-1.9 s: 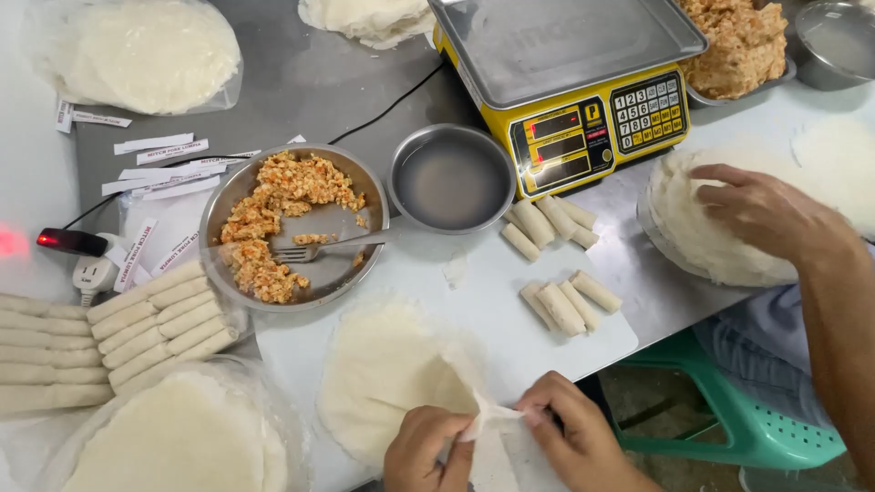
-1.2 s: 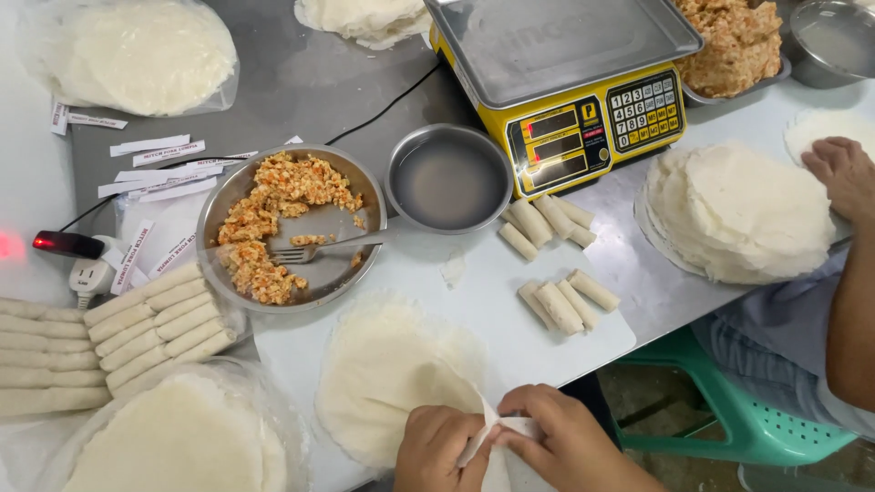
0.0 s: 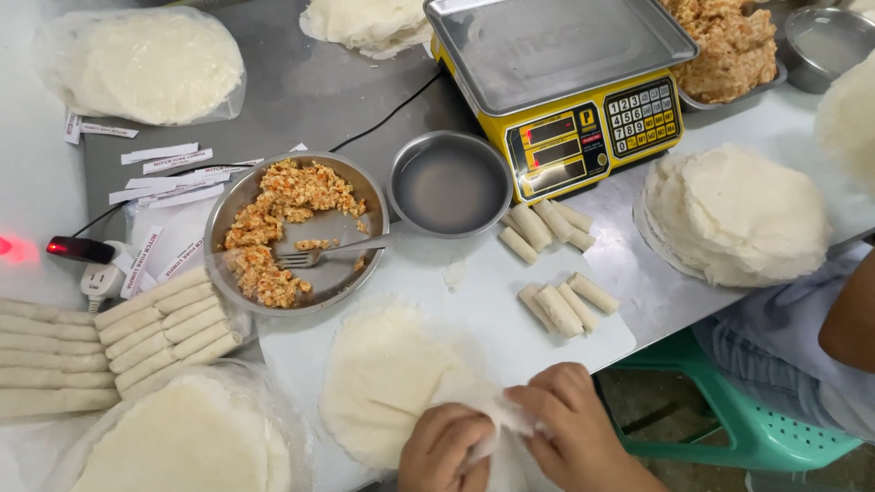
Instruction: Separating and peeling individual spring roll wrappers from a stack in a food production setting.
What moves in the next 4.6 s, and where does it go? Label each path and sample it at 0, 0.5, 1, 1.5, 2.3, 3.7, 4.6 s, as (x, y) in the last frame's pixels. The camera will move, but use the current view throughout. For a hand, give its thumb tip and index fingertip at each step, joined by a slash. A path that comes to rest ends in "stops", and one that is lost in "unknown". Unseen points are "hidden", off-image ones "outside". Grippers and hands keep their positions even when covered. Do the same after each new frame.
thin spring roll wrapper: (492, 424) (495, 430) (493, 429) (504, 434) (509, 438) (508, 382) (500, 436)
left hand: (472, 444)/(489, 438) (499, 430)/(492, 433) (496, 436)/(497, 451) (508, 434)/(501, 434) (494, 432)/(491, 441) (418, 427)/(405, 404) (478, 472)/(478, 459)
right hand: (526, 410)/(506, 394) (518, 440)/(512, 424) (515, 429)/(504, 404) (528, 418)/(518, 434) (526, 435)/(518, 435) (544, 429)/(550, 438) (519, 443)/(513, 417)

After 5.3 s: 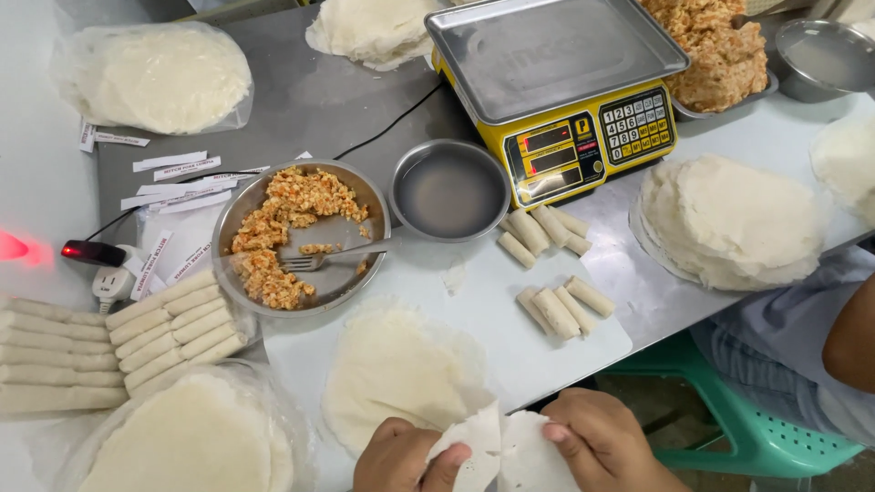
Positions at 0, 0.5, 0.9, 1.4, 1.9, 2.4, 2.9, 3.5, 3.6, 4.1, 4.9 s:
left hand: (460, 439)/(434, 481) (478, 472)/(470, 445) (512, 463)/(479, 428) (474, 456)/(470, 451) (502, 448)/(517, 452) (499, 452)/(486, 474) (504, 489)/(487, 469) (504, 452)/(491, 474) (488, 454)/(474, 480) (468, 442)/(456, 450) (498, 476)/(494, 473)
right hand: (548, 426)/(546, 434) (524, 440)/(505, 443) (540, 429)/(526, 447) (523, 448)/(530, 464) (533, 458)/(509, 446) (514, 472)/(505, 454) (511, 470)/(509, 468) (527, 458)/(516, 464) (533, 451)/(516, 454) (541, 439)/(547, 466) (517, 449)/(508, 438)

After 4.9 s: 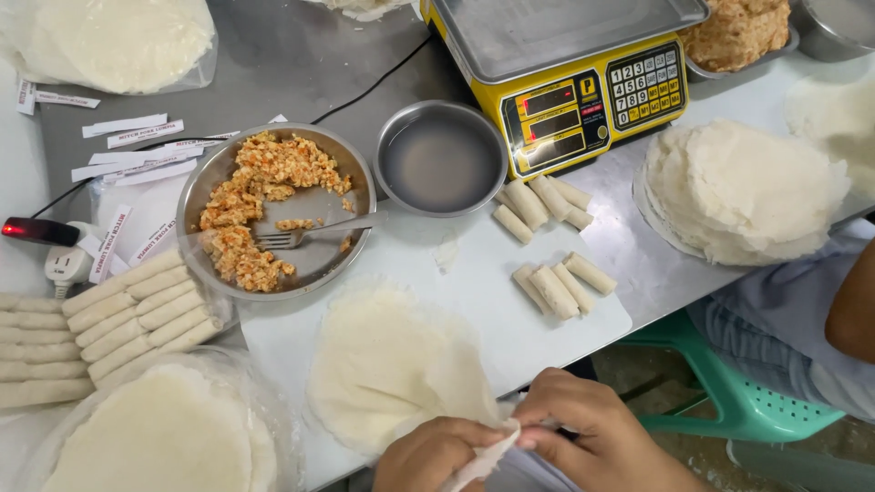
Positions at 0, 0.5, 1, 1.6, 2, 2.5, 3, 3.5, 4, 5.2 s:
thin spring roll wrapper: (485, 440) (485, 447) (498, 443) (494, 446) (489, 446) (443, 426) (452, 436) (469, 441) (473, 421) (591, 370)
left hand: (494, 466)/(490, 463) (527, 478)/(494, 443) (452, 471)/(461, 490) (424, 450)/(442, 447) (373, 442)/(371, 453) (406, 412)/(419, 430) (441, 450)/(449, 413) (462, 447)/(434, 444) (449, 447)/(425, 469) (455, 361)/(460, 346)
right hand: (515, 439)/(505, 426) (520, 449)/(508, 448) (524, 431)/(534, 443) (554, 415)/(546, 421) (604, 394)/(591, 405) (521, 397)/(510, 412) (470, 437)/(490, 433) (489, 464)/(512, 423) (518, 397)/(523, 415) (618, 341)/(614, 365)

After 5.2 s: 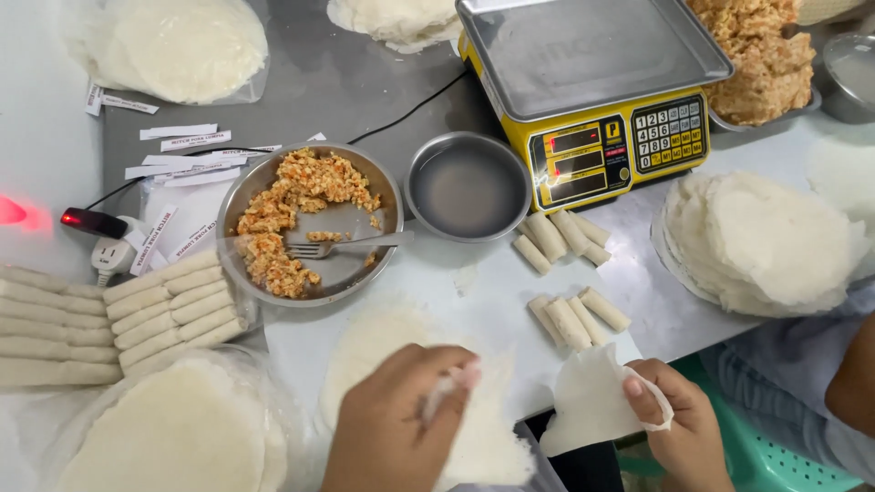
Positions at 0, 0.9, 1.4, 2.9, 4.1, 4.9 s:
thin spring roll wrapper: (599, 402) (438, 365) (385, 375) stops
thin spring roll wrapper: hidden hidden hidden (439, 416) (454, 411) (476, 424)
left hand: (469, 378)/(474, 364) (372, 410)/(386, 393) outside/(301, 478) (455, 431)/(453, 436) (493, 444)/(471, 449) (445, 451)/(444, 436)
right hand: (627, 375)/(622, 399) (523, 341)/(506, 332) (505, 409)/(483, 397) (463, 466)/(470, 435) (483, 450)/(483, 462) (501, 420)/(503, 402)

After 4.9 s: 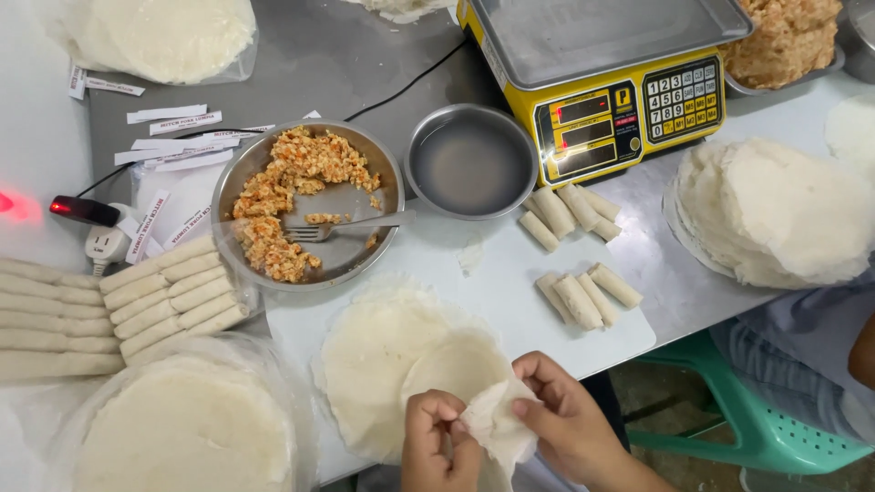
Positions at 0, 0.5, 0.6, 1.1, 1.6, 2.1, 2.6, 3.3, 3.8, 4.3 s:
thin spring roll wrapper: (485, 407) (512, 429) (513, 430) (507, 420) (526, 423) (513, 408) (515, 418) (520, 410) (517, 424) (574, 395)
left hand: (454, 435)/(453, 420) (466, 411)/(459, 444) (462, 419)/(452, 447) (462, 401)/(444, 428) (486, 399)/(478, 416) (477, 400)/(459, 418) (524, 419)/(509, 434) (487, 414)/(482, 432) (505, 423)/(487, 441) (366, 391)/(370, 424)
right hand: (510, 402)/(512, 384) (560, 433)/(547, 408) (556, 417)/(554, 400) (557, 403)/(533, 385) (580, 396)/(569, 423) (570, 397)/(556, 405) (528, 427)/(523, 416) (561, 390)/(549, 397) (543, 413)/(530, 411) (689, 360)/(679, 371)

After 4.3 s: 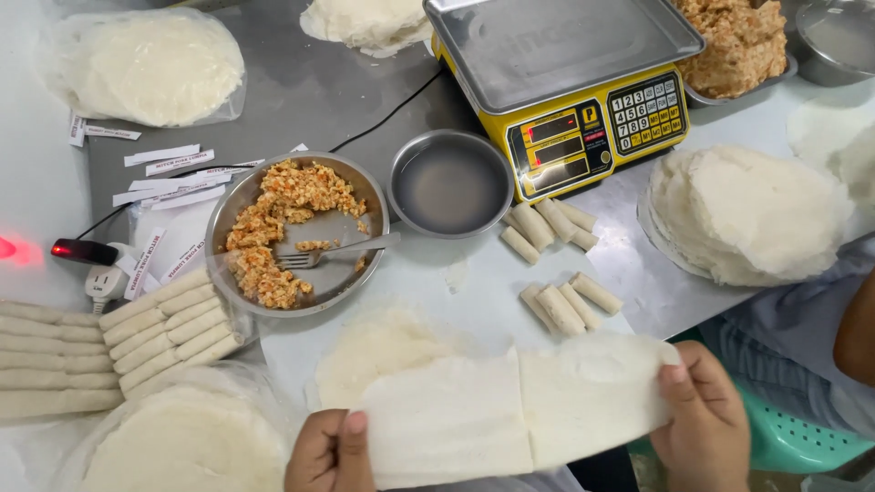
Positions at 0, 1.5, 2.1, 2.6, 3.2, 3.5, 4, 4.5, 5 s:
thin spring roll wrapper: (561, 403) (586, 432) (471, 420) (504, 402) (508, 405) (499, 405) (492, 402) (501, 417) (460, 407)
thin spring roll wrapper: (437, 421) (388, 388) stops
left hand: (358, 411)/(363, 444) (503, 440)/(503, 399) (482, 430)/(469, 441) (523, 442)/(523, 429) (512, 447)/(510, 447) (506, 444)/(510, 454) (505, 446)/(508, 462) (481, 448)/(479, 467) (407, 339)/(393, 318)
right hand: (671, 362)/(663, 373) (650, 378)/(638, 404) (544, 409)/(536, 386) (527, 430)/(530, 425) (532, 439)/(519, 432) (528, 447)/(520, 440) (514, 450)/(508, 441) (529, 433)/(527, 445) (510, 424)/(508, 437)

